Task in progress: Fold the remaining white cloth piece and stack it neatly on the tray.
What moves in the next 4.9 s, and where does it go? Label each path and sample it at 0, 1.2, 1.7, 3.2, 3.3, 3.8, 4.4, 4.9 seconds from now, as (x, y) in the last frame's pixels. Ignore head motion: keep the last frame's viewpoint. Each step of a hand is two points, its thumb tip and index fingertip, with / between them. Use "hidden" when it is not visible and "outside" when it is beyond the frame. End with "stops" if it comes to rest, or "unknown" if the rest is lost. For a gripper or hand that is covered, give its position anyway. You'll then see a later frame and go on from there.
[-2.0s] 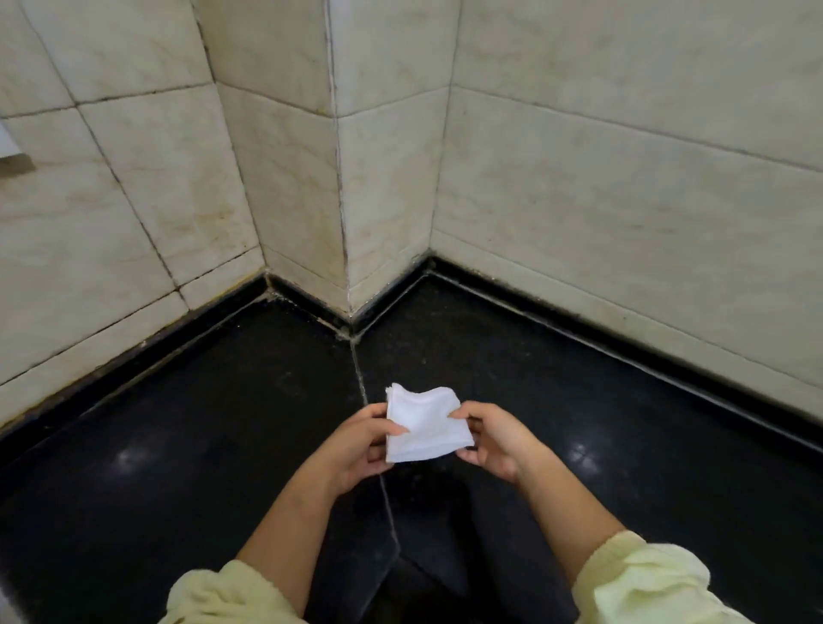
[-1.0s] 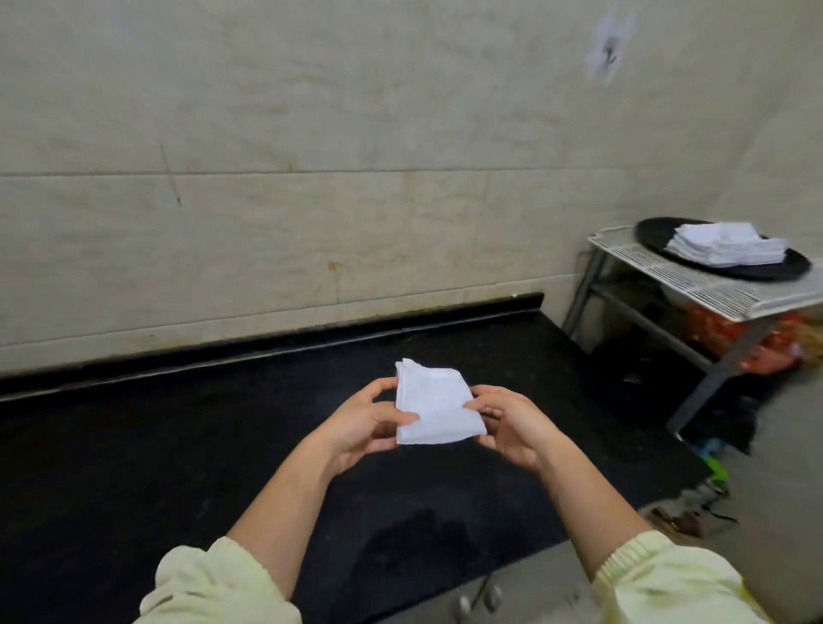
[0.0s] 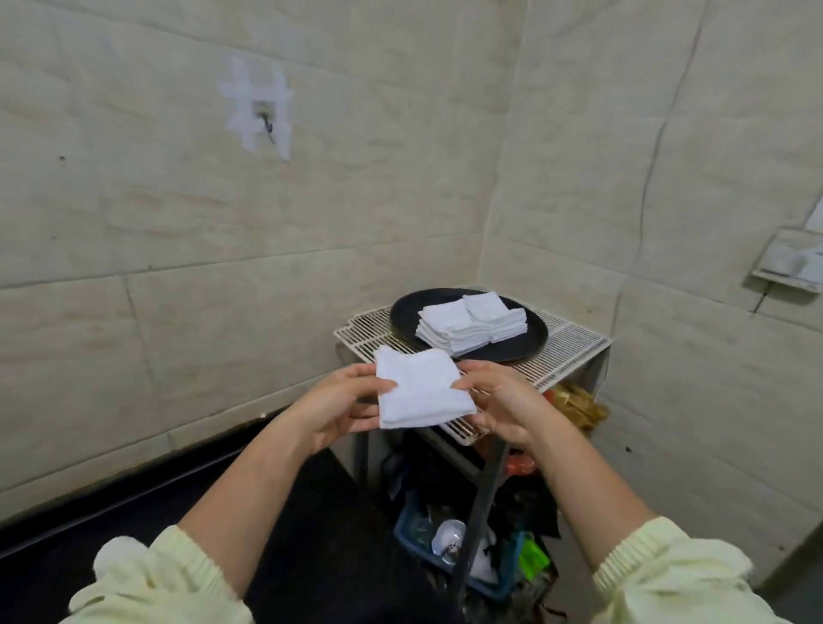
white cloth: (422, 387) (459, 308) (454, 307) hidden hidden hidden hidden hidden
left hand: (394, 386)/(394, 370) (449, 313)/(439, 312) (441, 311)/(419, 280) outside outside unknown
right hand: (452, 390)/(447, 366) (478, 301)/(472, 295) (467, 293)/(458, 290) outside outside unknown

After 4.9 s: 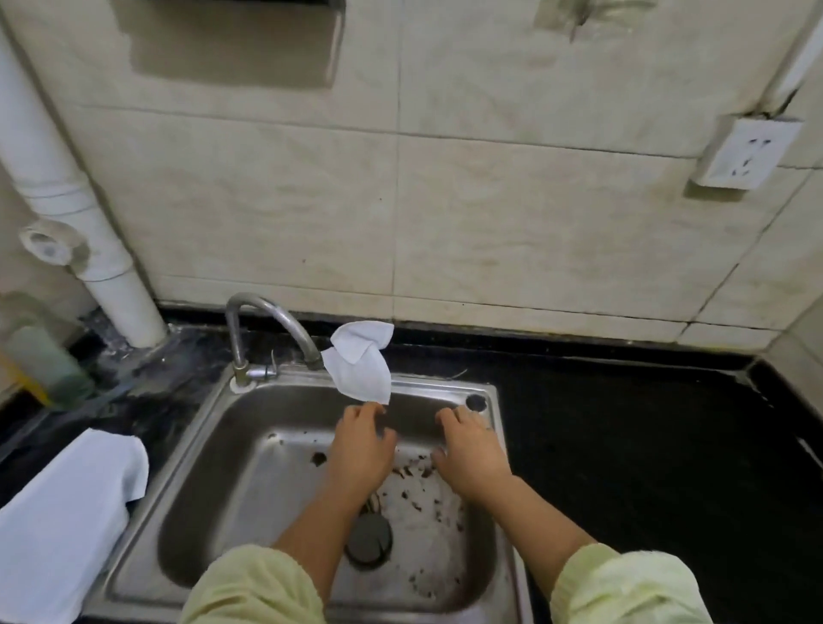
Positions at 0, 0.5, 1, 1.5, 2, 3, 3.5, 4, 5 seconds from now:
white cloth: (359, 360) (359, 360) (365, 353) (483, 396) (669, 451) outside outside (795, 611) (802, 608)
left hand: (389, 426)/(382, 406) (359, 362)/(348, 338) (356, 367)/(352, 347) (443, 343)/(443, 344) (616, 375)/(613, 388) (814, 568)/(795, 570) (752, 573)/(743, 572) (719, 527)/(711, 531) (750, 607)/(740, 584)
right hand: (432, 443)/(434, 415) (382, 379)/(388, 366) (391, 371)/(397, 367) (527, 379)/(529, 370) (768, 451)/(763, 463) outside outside outside outside

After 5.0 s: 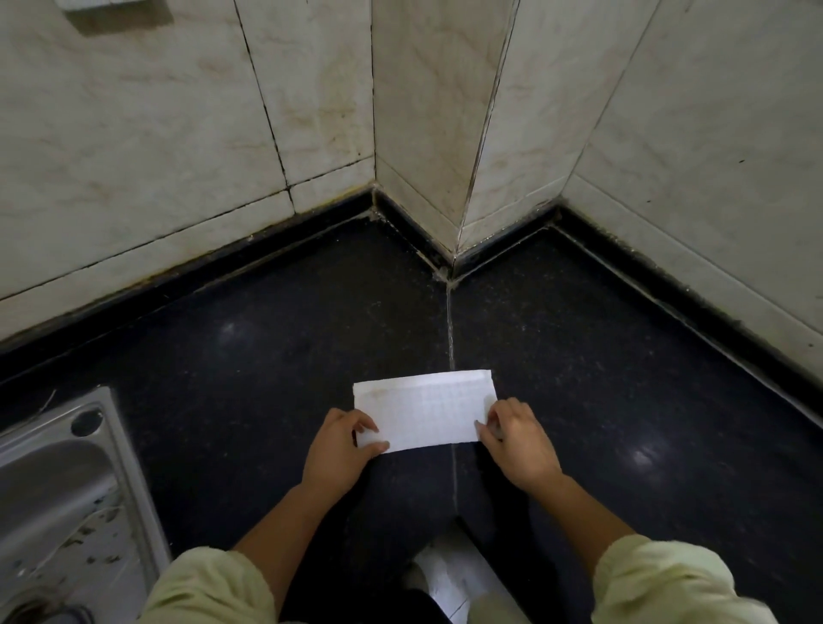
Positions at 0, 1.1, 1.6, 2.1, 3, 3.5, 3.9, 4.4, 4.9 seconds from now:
white cloth: (424, 410) (417, 410) (386, 409) (383, 400) (388, 414) (391, 419) (401, 434) (518, 456) outside
left hand: (388, 443)/(378, 430) (374, 439)/(359, 409) (368, 432)/(360, 408) (360, 434)/(357, 408) (340, 413)/(348, 412) (367, 421)/(368, 421) (373, 442)/(379, 421) (485, 449)/(496, 417) outside
right hand: (479, 419)/(490, 423) (475, 392)/(479, 392) (389, 405)/(398, 404) (374, 420)/(374, 413) (446, 404)/(438, 406) (416, 414)/(417, 414) (427, 435)/(420, 422) (548, 475)/(552, 450) outside

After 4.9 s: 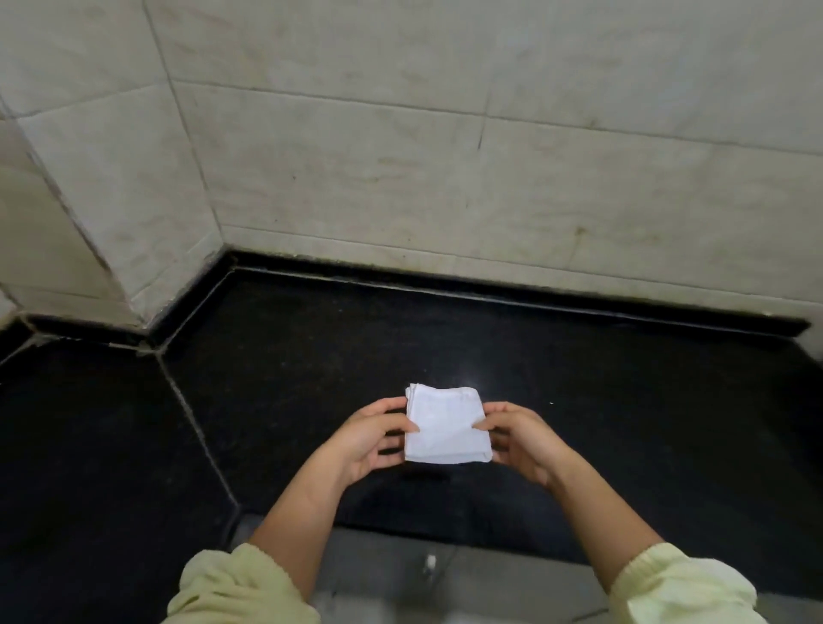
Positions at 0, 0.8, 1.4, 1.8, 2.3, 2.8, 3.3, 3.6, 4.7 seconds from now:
white cloth: (446, 425) outside outside outside outside outside outside outside hidden
left hand: (418, 429)/(416, 400) outside outside outside outside outside outside outside outside/(780, 577)
right hand: (474, 431)/(470, 414) outside outside outside outside outside outside outside outside/(809, 495)

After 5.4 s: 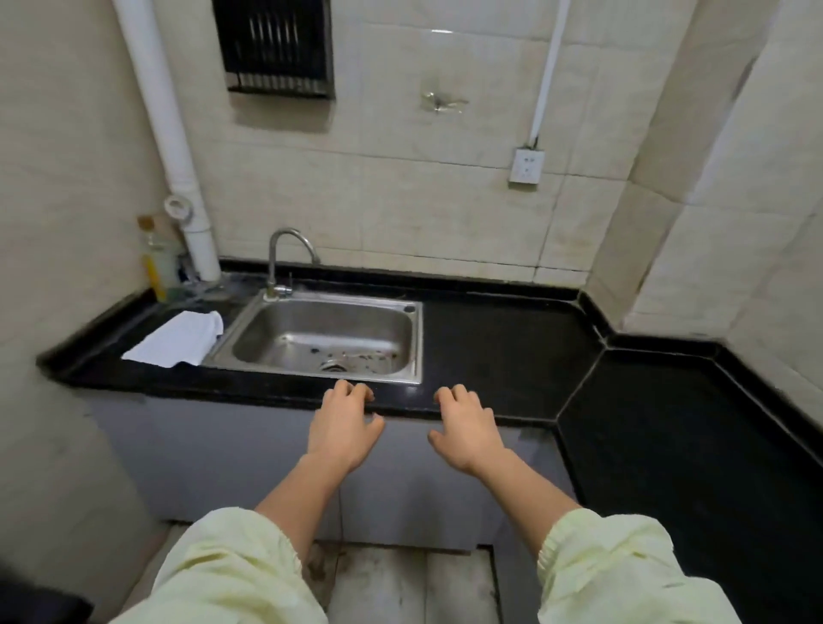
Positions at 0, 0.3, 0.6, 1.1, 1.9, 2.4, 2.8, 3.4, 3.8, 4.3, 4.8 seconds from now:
white cloth: (177, 340) (177, 340) (177, 340) (177, 340) (176, 320) (252, 311) (360, 327) (621, 502) outside outside outside
left hand: (376, 411)/(369, 393) (295, 367)/(286, 358) (212, 345)/(206, 336) (159, 363)/(153, 353) (152, 332)/(158, 331) (220, 282)/(228, 288) (332, 292)/(339, 292) (574, 411)/(583, 420) outside outside outside
right hand: (431, 426)/(438, 398) (344, 373)/(347, 352) (265, 350)/(267, 334) (190, 355)/(192, 342) (186, 312)/(188, 322) (264, 271)/(267, 281) (381, 292)/(380, 303) (707, 505)/(705, 535) outside outside outside

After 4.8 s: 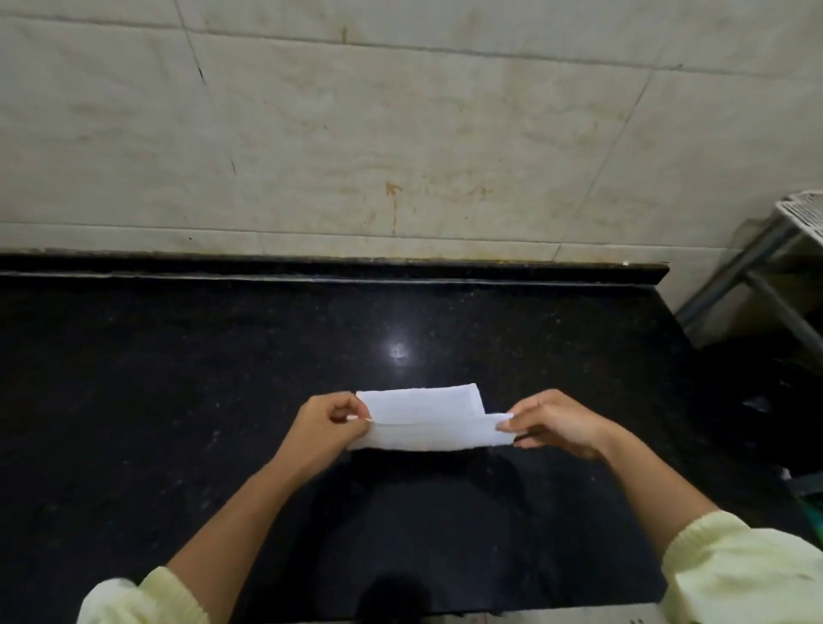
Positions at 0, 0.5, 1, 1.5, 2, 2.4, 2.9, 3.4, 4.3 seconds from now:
white cloth: (428, 419) (422, 429) (420, 421) (421, 417) (419, 423) (417, 424) (400, 422) (378, 421) (385, 424)
left hand: (362, 425)/(366, 427) (359, 413)/(367, 410) (360, 394)/(355, 377) (365, 409)/(358, 396) (361, 448)/(360, 424) (360, 446)/(359, 424) (355, 443)/(357, 425) (356, 436)/(357, 423) (358, 442)/(350, 416)
right hand: (500, 431)/(502, 431) (473, 406)/(482, 413) (473, 394)/(485, 402) (482, 401)/(486, 403) (481, 428)/(499, 413) (470, 423)/(480, 428) (433, 411)/(447, 402) (370, 425)/(377, 418) (419, 421)/(424, 418)

